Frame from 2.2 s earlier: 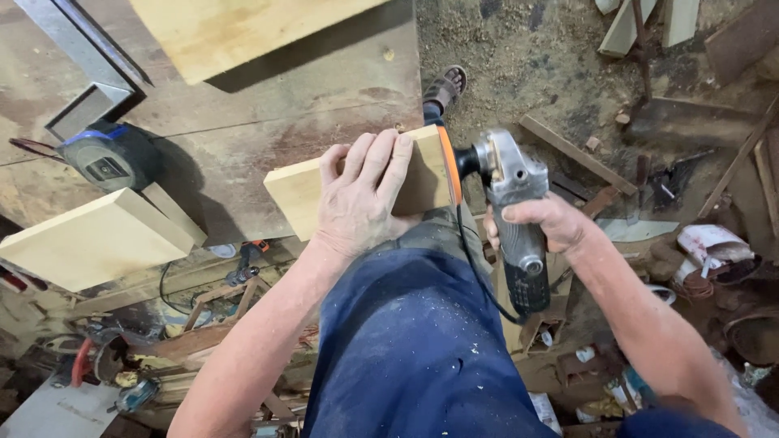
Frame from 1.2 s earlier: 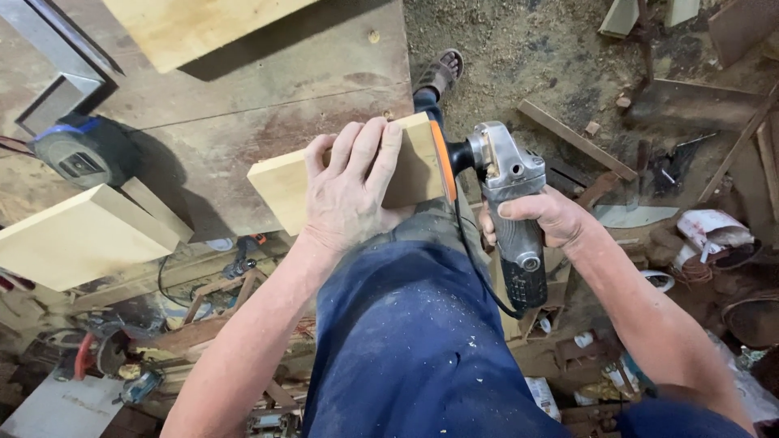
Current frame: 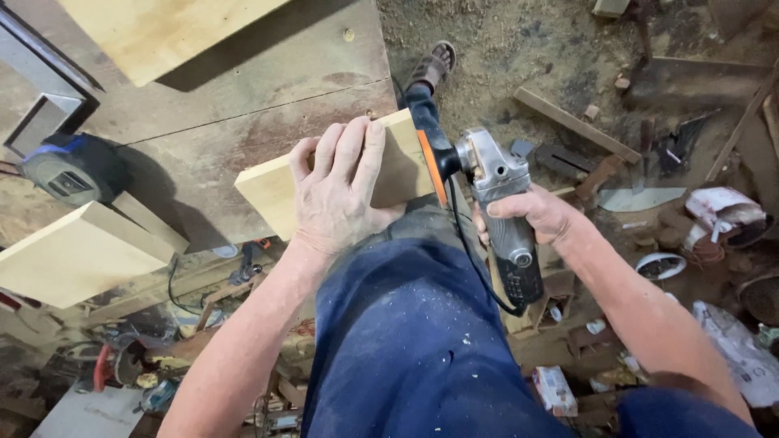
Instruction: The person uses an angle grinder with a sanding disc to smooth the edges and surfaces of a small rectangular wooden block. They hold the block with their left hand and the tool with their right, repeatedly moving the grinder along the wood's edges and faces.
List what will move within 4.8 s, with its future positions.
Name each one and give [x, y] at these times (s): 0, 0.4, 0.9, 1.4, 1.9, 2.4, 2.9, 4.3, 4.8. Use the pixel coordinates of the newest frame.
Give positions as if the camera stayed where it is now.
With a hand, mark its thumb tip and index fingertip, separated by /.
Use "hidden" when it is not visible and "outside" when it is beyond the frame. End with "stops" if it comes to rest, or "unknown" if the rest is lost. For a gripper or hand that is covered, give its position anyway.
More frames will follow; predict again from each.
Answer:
angle grinder with orange sanding disc: [503, 207] [502, 194] [501, 175] [502, 181] [505, 214] [506, 208] [503, 195] [500, 186] [503, 212]
right hand: [486, 213]/[474, 208] [485, 202]/[475, 198] [484, 188]/[472, 184] [485, 195]/[473, 191] [489, 218]/[479, 214] [488, 212]/[477, 210] [485, 201]/[476, 199] [482, 193]/[470, 187] [485, 218]/[476, 211]

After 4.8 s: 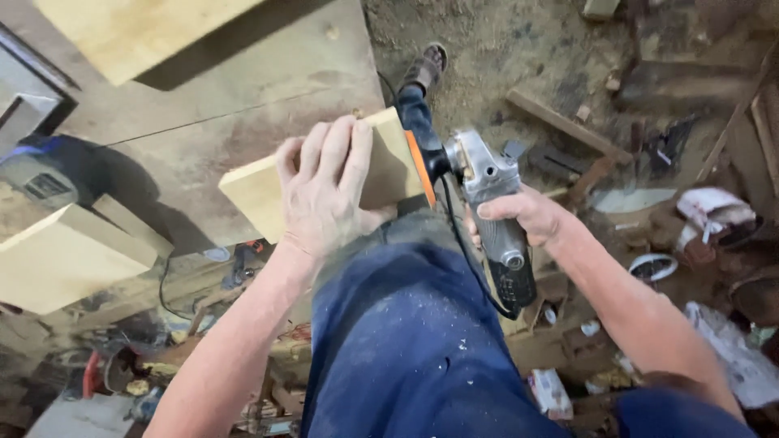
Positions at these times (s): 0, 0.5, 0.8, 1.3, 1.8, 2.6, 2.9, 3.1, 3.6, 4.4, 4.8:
angle grinder with orange sanding disc: [494, 209] [490, 194] [486, 159] [588, 187] [571, 191] [580, 193] [581, 193] [564, 188] [490, 189] [485, 159] [488, 149]
pale wooden block: [323, 174] [323, 179] [320, 171] [71, 259] [21, 249] outside stops
yellowish wooden block: [140, 24] [140, 24] [140, 24] [140, 24] [140, 24] [140, 24] outside [294, 122] [321, 126] [314, 128] [312, 130]
left hand: [394, 190]/[366, 126] [394, 197]/[368, 129] [380, 201]/[362, 131] [202, 272]/[113, 215] [29, 285]/outside [181, 217]/[74, 101] outside [356, 158]/[354, 53] [372, 166]/[360, 54] [385, 164]/[368, 73] [380, 167]/[367, 72]
right hand: [476, 215]/[467, 208] [471, 200]/[461, 195] [463, 165]/[450, 157] [587, 182]/[566, 177] [572, 186]/[550, 180] [577, 189]/[558, 181] [577, 191]/[555, 185] [550, 187]/[530, 181] [474, 189]/[461, 186] [467, 159]/[458, 161] [470, 153]/[457, 155]

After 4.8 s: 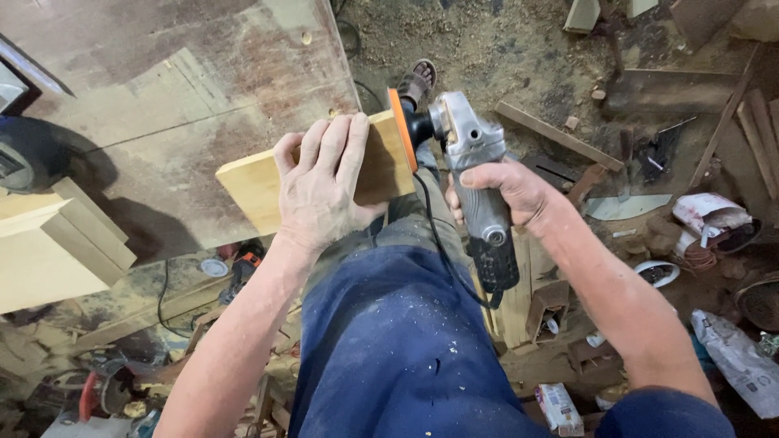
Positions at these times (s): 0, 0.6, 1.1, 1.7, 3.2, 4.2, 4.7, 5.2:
angle grinder with orange sanding disc: [478, 180] [488, 202] [476, 212] [476, 187] [479, 198] [480, 192] [480, 187] [482, 225]
yellowish wooden block: [316, 172] [326, 159] [326, 164] [317, 169] [316, 175] stops
left hand: [379, 198]/[365, 118] [392, 181]/[371, 110] [385, 185]/[366, 117] [385, 193]/[369, 119] [379, 197]/[371, 123] [382, 195]/[369, 122] stops
right hand: [461, 184]/[450, 185] [472, 207]/[463, 203] [461, 215]/[452, 211] [460, 189]/[447, 187] [464, 204]/[451, 200] [464, 194]/[451, 195] [463, 191]/[450, 191] [469, 227]/[457, 227]

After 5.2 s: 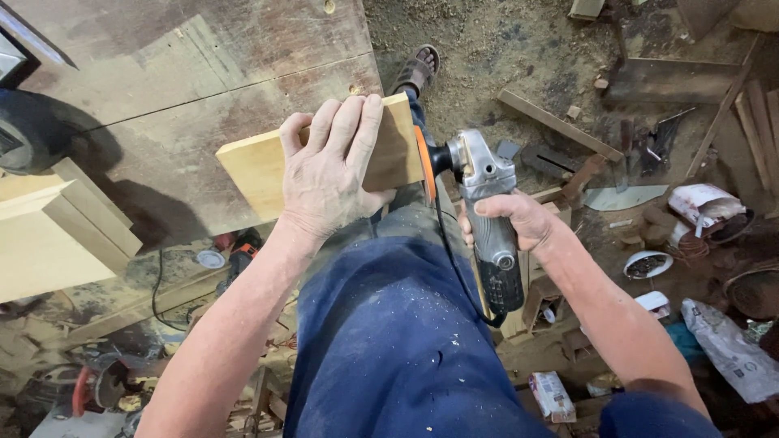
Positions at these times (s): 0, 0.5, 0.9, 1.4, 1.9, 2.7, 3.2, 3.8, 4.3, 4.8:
angle grinder with orange sanding disc: [489, 208] [489, 176] [552, 137] [552, 179] [478, 152] [487, 129] [490, 107] [490, 105] [493, 133] [493, 129]
yellowish wooden block: [320, 156] [322, 155] [316, 143] [302, 102] [291, 81] [285, 55] [291, 57] [292, 64] [292, 60] [296, 59]
left hand: [391, 178]/[376, 101] [386, 183]/[378, 103] [335, 221]/[389, 178] [341, 151]/[358, 39] [362, 128]/[339, 0] [360, 93]/outside [366, 92]/outside [366, 99]/outside [369, 98]/outside [369, 91]/outside
right hand: [476, 211]/[462, 211] [474, 176]/[459, 180] [541, 139]/[508, 135] [544, 176]/[517, 173] [461, 149]/[448, 153] [468, 135]/[457, 118] [473, 112]/[455, 104] [472, 114]/[455, 102] [477, 138]/[463, 139] [477, 134]/[464, 136]

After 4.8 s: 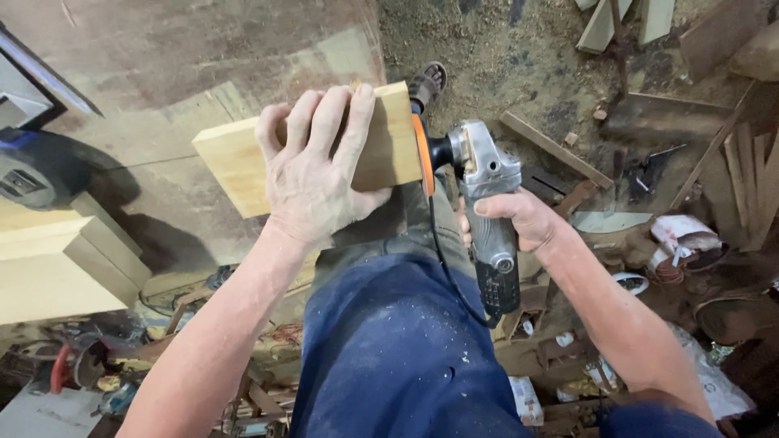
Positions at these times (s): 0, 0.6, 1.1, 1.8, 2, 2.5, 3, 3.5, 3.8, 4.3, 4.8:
angle grinder with orange sanding disc: [491, 208] [491, 186] [493, 201] [491, 208] [492, 201] [496, 179] [495, 198] [490, 216] [493, 209] [491, 204] [492, 179]
right hand: [475, 212]/[462, 208] [475, 191]/[462, 188] [476, 206]/[465, 201] [477, 211]/[465, 208] [476, 205]/[463, 202] [476, 186]/[465, 183] [477, 204]/[464, 199] [475, 221]/[463, 215] [477, 213]/[462, 209] [473, 208]/[463, 204] [475, 188]/[458, 171]

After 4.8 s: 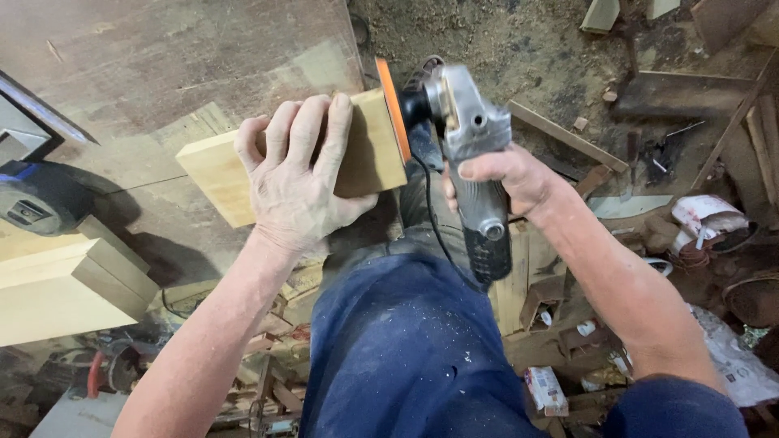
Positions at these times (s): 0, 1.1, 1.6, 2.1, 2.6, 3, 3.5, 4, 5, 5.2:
angle grinder with orange sanding disc: [478, 167] [478, 214] [480, 205] [478, 180] [481, 189] [480, 207] [476, 185] [477, 204] [470, 211] [473, 199]
right hand: [461, 177]/[444, 161] [462, 219]/[453, 214] [463, 210]/[454, 207] [461, 186]/[447, 181] [463, 195]/[447, 190] [464, 213]/[451, 204] [460, 191]/[445, 185] [460, 211]/[449, 196] [455, 218]/[443, 201] [456, 205]/[443, 187]

